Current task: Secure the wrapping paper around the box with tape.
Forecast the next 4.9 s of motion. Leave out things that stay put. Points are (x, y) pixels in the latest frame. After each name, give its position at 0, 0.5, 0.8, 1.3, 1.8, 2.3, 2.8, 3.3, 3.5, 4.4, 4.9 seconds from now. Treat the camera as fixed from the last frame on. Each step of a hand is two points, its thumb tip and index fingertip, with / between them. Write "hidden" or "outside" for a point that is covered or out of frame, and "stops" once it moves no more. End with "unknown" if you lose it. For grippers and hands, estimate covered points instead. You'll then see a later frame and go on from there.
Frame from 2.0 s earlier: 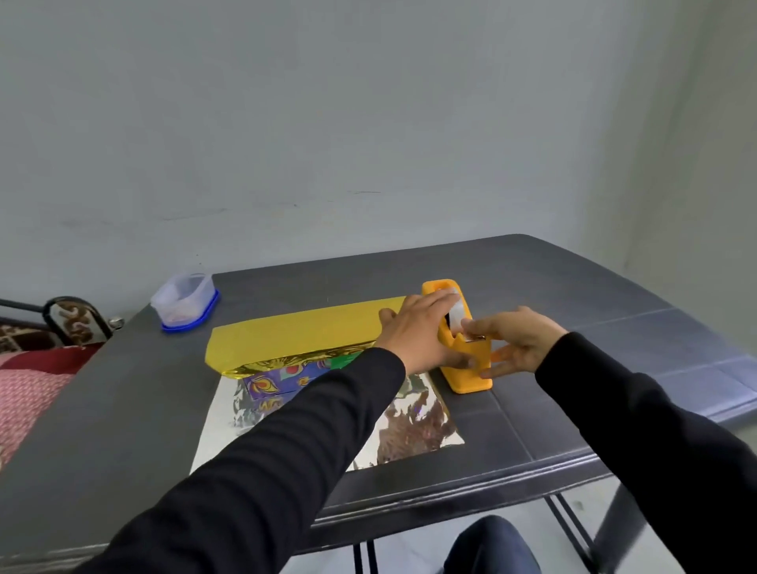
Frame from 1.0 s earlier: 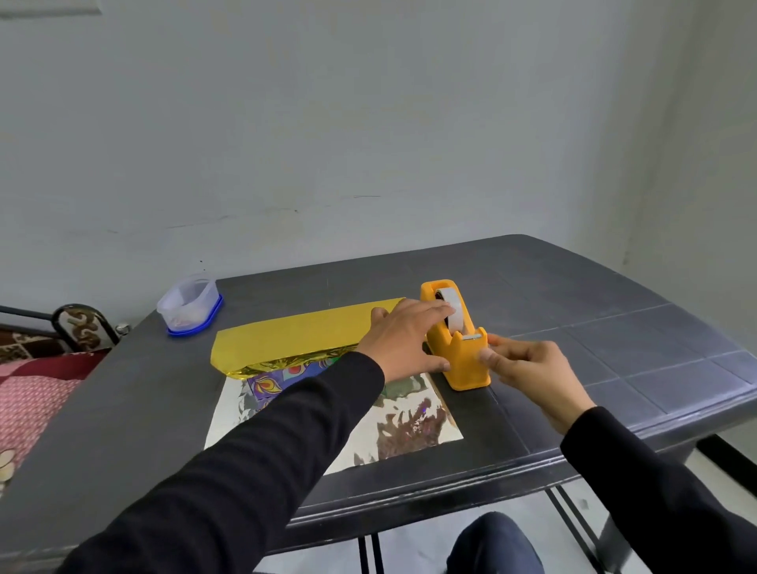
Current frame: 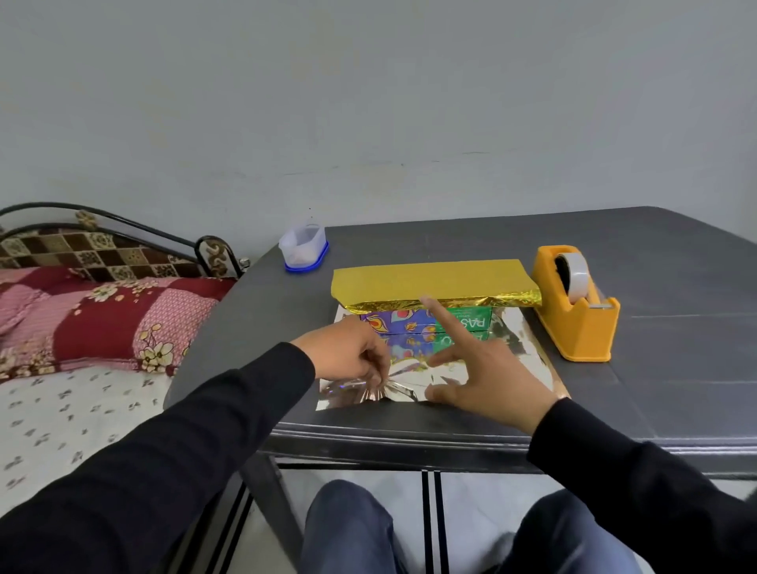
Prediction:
gold foil wrapping paper: (432, 367) (418, 306) (424, 300) (427, 303) (426, 298) (428, 292) (426, 297) (420, 300) (429, 303) (428, 313) (428, 312)
piece of clear tape: (423, 299) (432, 240) (432, 218) (440, 221) (446, 216) (451, 215) (459, 228) (428, 232) (442, 234) (427, 239) (436, 228)
left hand: (373, 376)/(383, 378) (407, 344)/(397, 318) (384, 307)/(385, 288) (371, 300)/(378, 281) (335, 263)/(346, 272) (371, 274)/(360, 262) (373, 269)/(365, 270) (362, 260)/(351, 250) (378, 262)/(364, 254) (424, 290)/(426, 277) (397, 266)/(407, 267)
right hand: (419, 392)/(427, 289) (454, 315)/(437, 234) (450, 281)/(434, 210) (437, 283)/(441, 216) (459, 283)/(446, 208) (468, 260)/(451, 211) (475, 266)/(460, 225) (427, 270)/(431, 232) (431, 271)/(443, 232) (430, 325)/(430, 235) (440, 289)/(438, 220)

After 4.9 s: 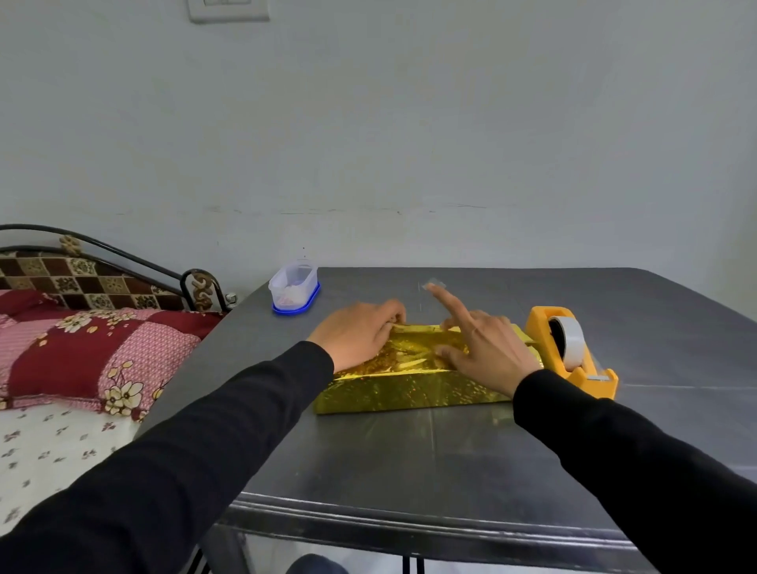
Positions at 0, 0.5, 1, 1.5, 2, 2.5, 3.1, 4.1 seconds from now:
gold foil wrapping paper: (420, 369) (428, 375) (440, 381) (438, 382) (445, 377) (448, 374) (439, 376) (429, 376)
piece of clear tape: (432, 285) (445, 290) (461, 308) (464, 315) (468, 305) (468, 306) (463, 323) hidden
left hand: (390, 320)/(400, 321) (395, 349)/(402, 352) (417, 396)/(397, 364) (415, 391)/(391, 376) (425, 380)/(424, 333) (441, 377)/(432, 344) stops
right hand: (433, 347)/(435, 279) (453, 337)/(444, 285) (457, 361)/(460, 303) (462, 362)/(466, 310) (452, 383)/(467, 301) (452, 382)/(469, 303) (468, 330)/(465, 333) (457, 340)/(440, 295)

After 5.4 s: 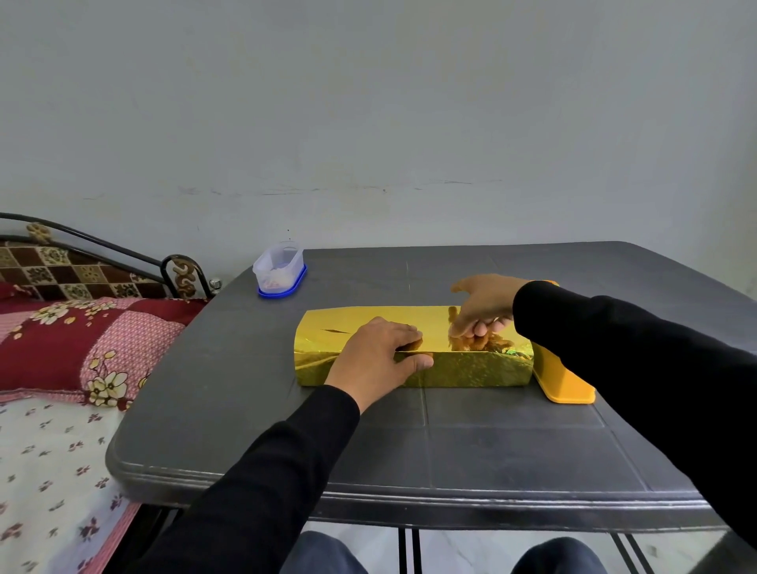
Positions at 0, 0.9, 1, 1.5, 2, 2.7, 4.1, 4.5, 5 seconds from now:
piece of clear tape: hidden hidden hidden hidden hidden (602, 390) (411, 296) (407, 321) (406, 329)
left hand: (433, 354)/(420, 323) (444, 353)/(426, 314) (482, 351)/(461, 306) (593, 358)/(552, 288) (578, 379)/(565, 306) (564, 347)/(570, 309) (396, 290)/(395, 294) (394, 321)/(390, 324) (393, 322)/(389, 326)
right hand: (454, 333)/(455, 286) (534, 292)/(539, 292) (567, 299)/(577, 306) (565, 322)/(570, 329) (591, 362)/(592, 366) (589, 404)/(598, 416) (427, 308)/(421, 294) (419, 324)/(427, 328) (414, 326)/(429, 326)

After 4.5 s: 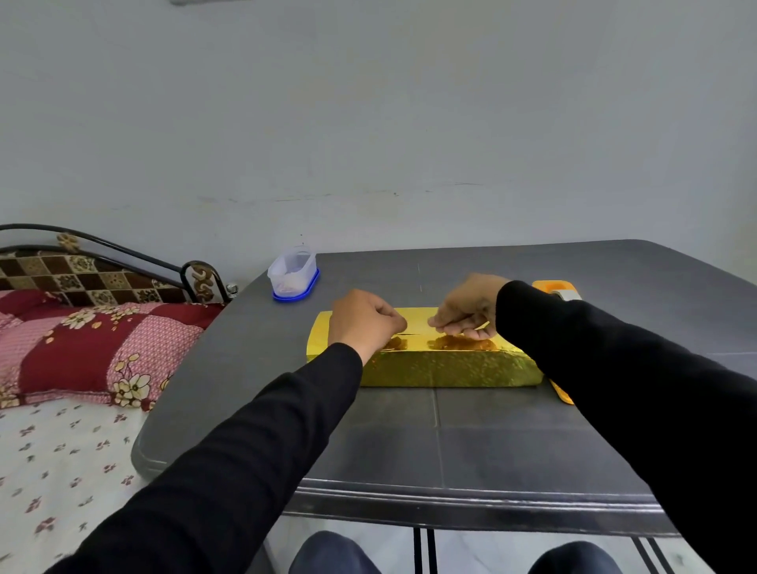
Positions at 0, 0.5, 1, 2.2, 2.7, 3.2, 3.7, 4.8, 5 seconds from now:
piece of clear tape: hidden hidden hidden hidden hidden (598, 368) (594, 337) (379, 301) (381, 304)
left hand: (405, 323)/(401, 325) (404, 324)/(399, 328) (393, 330)/(388, 313) (573, 366)/(536, 295) (595, 367)/(559, 292) (589, 380)/(580, 310) (577, 334)/(585, 307) (371, 296)/(368, 292) (372, 299)/(371, 297)
right hand: (429, 325)/(437, 329) (425, 328)/(440, 327) (455, 318)/(456, 313) (579, 322)/(594, 330) (598, 340)/(602, 338) (592, 376)/(594, 375) (596, 344)/(594, 352) (384, 309)/(389, 317) (383, 312)/(389, 318)

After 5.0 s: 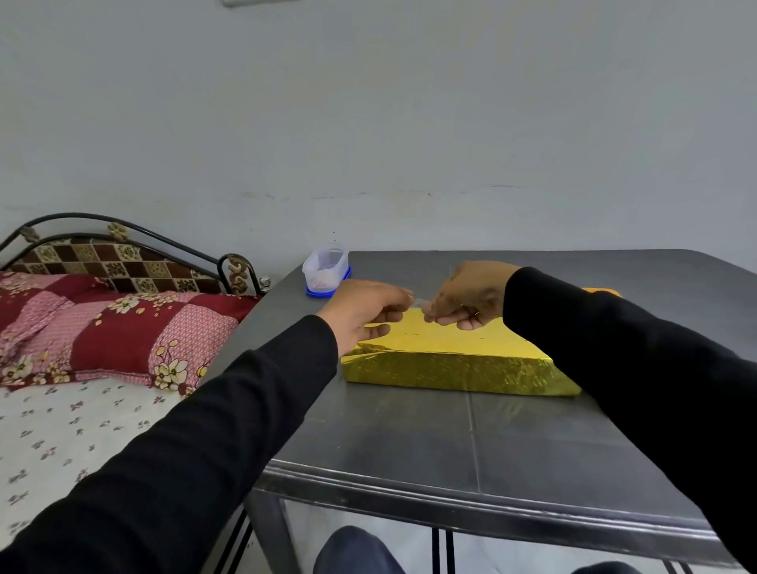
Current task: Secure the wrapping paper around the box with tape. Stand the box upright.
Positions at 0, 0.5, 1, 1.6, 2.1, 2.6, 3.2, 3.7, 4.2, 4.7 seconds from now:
gold foil wrapping paper: (459, 353) (459, 353) (451, 356) (452, 358) (451, 355) (505, 349) (484, 334) (431, 330) (435, 274) (438, 281)
piece of clear tape: (420, 304) (409, 305) (410, 326) (409, 332) (411, 333) hidden hidden hidden hidden hidden
left hand: (411, 298)/(409, 296) (401, 301)/(394, 307) (399, 322)/(386, 326) (403, 327)/(387, 327) (384, 333)/(377, 335) (395, 327)/(391, 327) (408, 314)/(411, 311) (387, 306)/(401, 323) (370, 218)/(399, 260) (379, 236)/(397, 250)
right hand: (422, 312)/(427, 319) (415, 310)/(421, 313) (416, 326)/(428, 326) (414, 326)/(429, 326) (437, 324)/(449, 314) (418, 331)/(417, 336) (429, 352)/(421, 342) (472, 333)/(459, 322) (509, 219)/(470, 244) (503, 233)/(485, 244)

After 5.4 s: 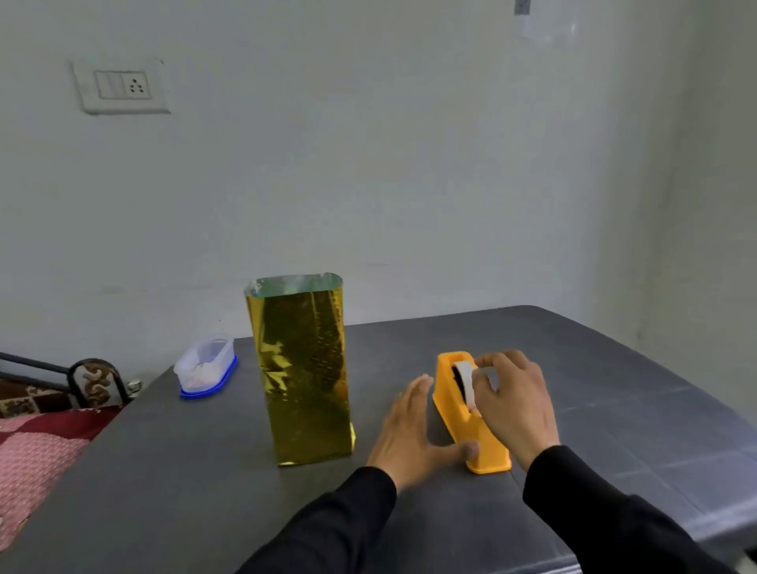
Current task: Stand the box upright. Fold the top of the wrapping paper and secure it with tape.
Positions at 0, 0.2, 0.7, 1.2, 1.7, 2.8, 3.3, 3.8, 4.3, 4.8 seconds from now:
piece of clear tape: hidden hidden hidden (488, 418) (508, 435) (536, 371) (451, 324) (366, 267) (316, 250) (301, 266)
left hand: (480, 443)/(429, 373) (490, 449)/(446, 384) (489, 450)/(452, 381) (488, 452)/(450, 383) (468, 447)/(448, 390) (536, 383)/(534, 358) (446, 324)/(447, 297) (292, 232)/(293, 222) (251, 317)/(263, 316) (296, 323)/(298, 308)
right hand: (479, 371)/(475, 365) (492, 394)/(503, 412) (468, 401)/(491, 404) (485, 419)/(504, 420) (496, 438)/(494, 457) (567, 413)/(550, 412) (456, 339)/(463, 317) (362, 271)/(371, 265) (309, 253)/(321, 251) (299, 293)/(306, 266)

